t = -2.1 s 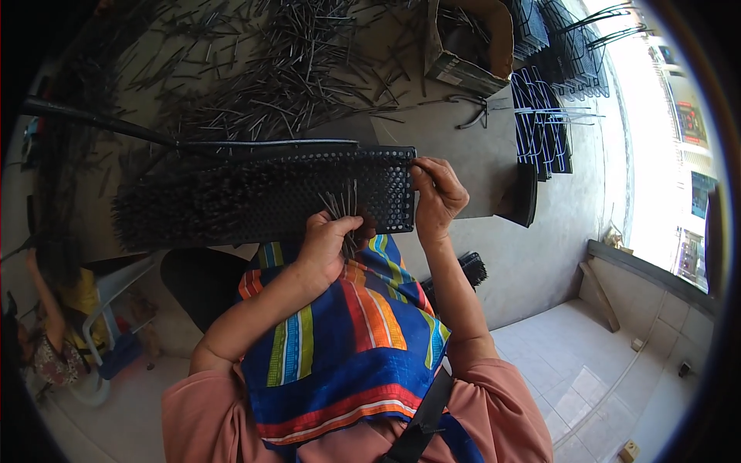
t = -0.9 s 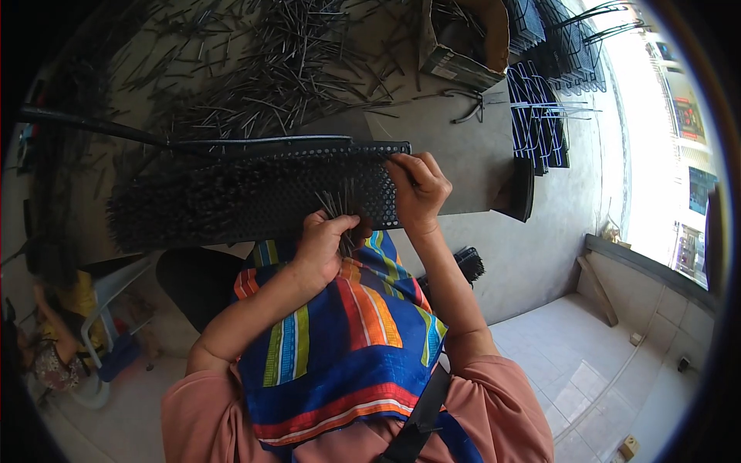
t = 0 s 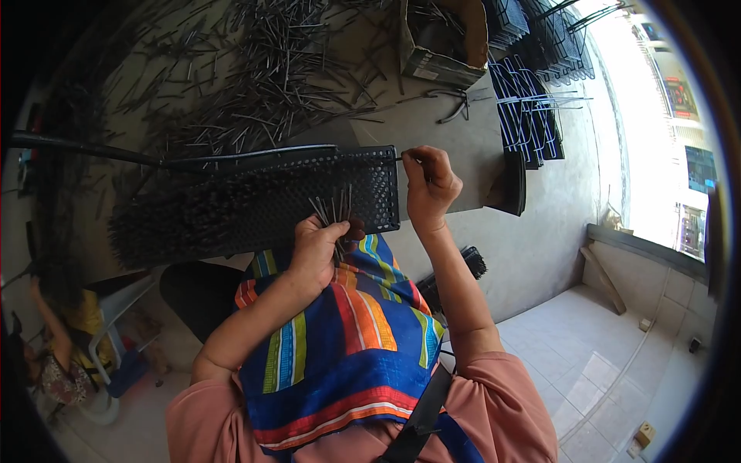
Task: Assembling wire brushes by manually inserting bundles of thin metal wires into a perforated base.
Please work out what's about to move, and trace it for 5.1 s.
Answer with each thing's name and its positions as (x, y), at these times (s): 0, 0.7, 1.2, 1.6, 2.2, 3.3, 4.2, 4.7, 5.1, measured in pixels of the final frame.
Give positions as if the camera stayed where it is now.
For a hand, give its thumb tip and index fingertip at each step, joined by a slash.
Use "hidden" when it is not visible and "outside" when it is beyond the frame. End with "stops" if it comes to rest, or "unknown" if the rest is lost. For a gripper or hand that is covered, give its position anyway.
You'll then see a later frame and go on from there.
bundle of thin dark wires: (336, 213) (330, 218) (300, 222) (299, 223) (296, 222) (303, 218) (308, 218) (307, 209) (317, 217)
left hand: (346, 225)/(351, 217) (345, 230)/(349, 220) (312, 230)/(317, 218) (312, 230)/(313, 219) (310, 226)/(309, 218) (319, 223)/(322, 213) (328, 227)/(333, 216) (320, 223)/(327, 212) (325, 230)/(330, 216)
right hand: (410, 156)/(416, 152) (351, 204)/(352, 202) (338, 170)/(339, 166) (326, 174)/(325, 167) (318, 174)/(316, 166) (341, 163)/(345, 158) (342, 197)/(343, 195) (354, 169)/(355, 163) (353, 174)/(354, 166)

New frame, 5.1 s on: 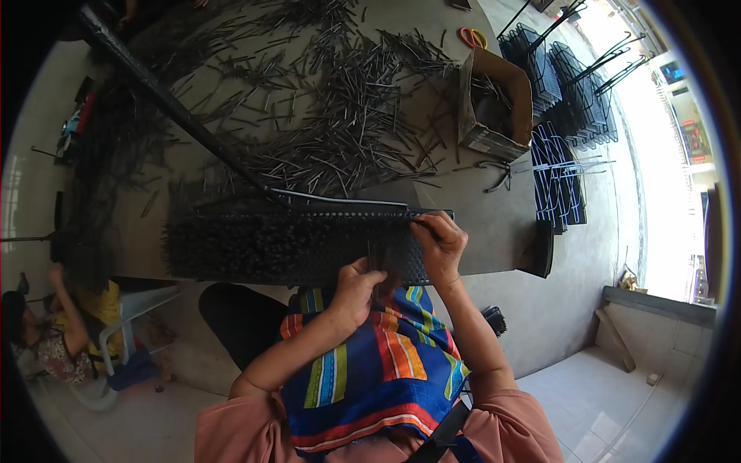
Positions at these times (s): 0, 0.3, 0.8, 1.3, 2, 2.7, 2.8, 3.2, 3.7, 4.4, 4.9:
right hand: (417, 228)/(419, 222) (409, 222)/(412, 214) (404, 224)/(404, 216) (404, 224)/(407, 218) (397, 253)/(398, 250) (420, 228)/(425, 222) (418, 228)/(423, 222) (417, 226)/(420, 220) (422, 219)/(426, 216) (422, 223)/(426, 218) (414, 235)/(415, 231)

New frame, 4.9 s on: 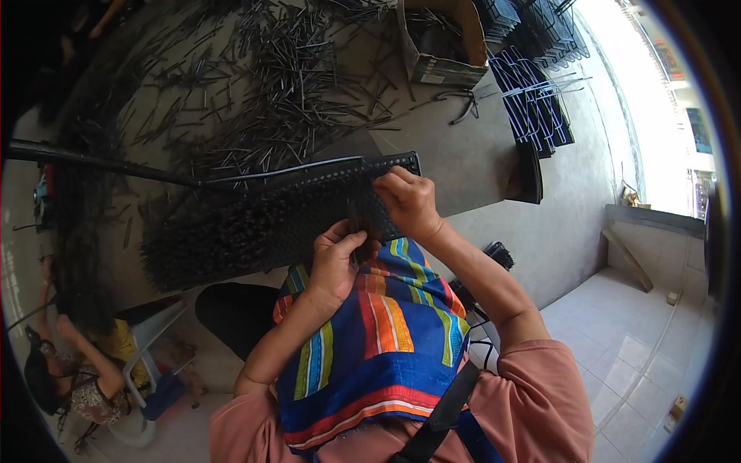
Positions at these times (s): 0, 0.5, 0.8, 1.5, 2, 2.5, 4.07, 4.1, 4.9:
bundle of thin dark wires: (355, 220) (365, 222) (370, 221) (365, 226) (364, 220) (384, 204) hidden hidden hidden
left hand: (362, 232)/(366, 224) (368, 229)/(375, 220) (374, 227)/(383, 224) (369, 231)/(378, 225) (372, 233)/(383, 225) (387, 229)/(398, 224) (337, 252)/(347, 236) (330, 254)/(339, 237) (224, 162)/(215, 127)
right hand: (379, 188)/(378, 184) (369, 220)/(372, 216) (386, 208)/(389, 206) (401, 173)/(401, 166) (397, 179)/(396, 172) (390, 198)/(391, 190) (408, 167)/(408, 157) (407, 170)/(407, 160) (272, 188)/(266, 192)

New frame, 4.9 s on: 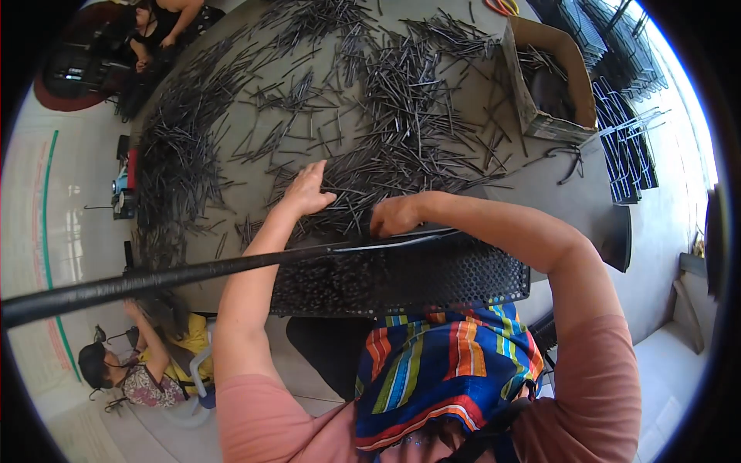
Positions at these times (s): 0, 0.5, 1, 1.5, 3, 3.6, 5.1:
bundle of thin dark wires: (345, 203) (350, 186) (332, 170) (325, 130) (332, 128) (251, 187) (422, 318)
left hand: (330, 198)/(320, 161) (337, 207)/(326, 164) (326, 185)/(317, 161) (328, 114)/(322, 114) (347, 140)/(349, 124) (259, 180)/(262, 178) (434, 328)/(436, 318)
right hand: (381, 235)/(374, 236) (383, 214)/(372, 208) (424, 194)/(418, 189) (342, 171)/(351, 140) (357, 106)/(339, 120) (423, 140)/(432, 112) (465, 278)/(461, 275)

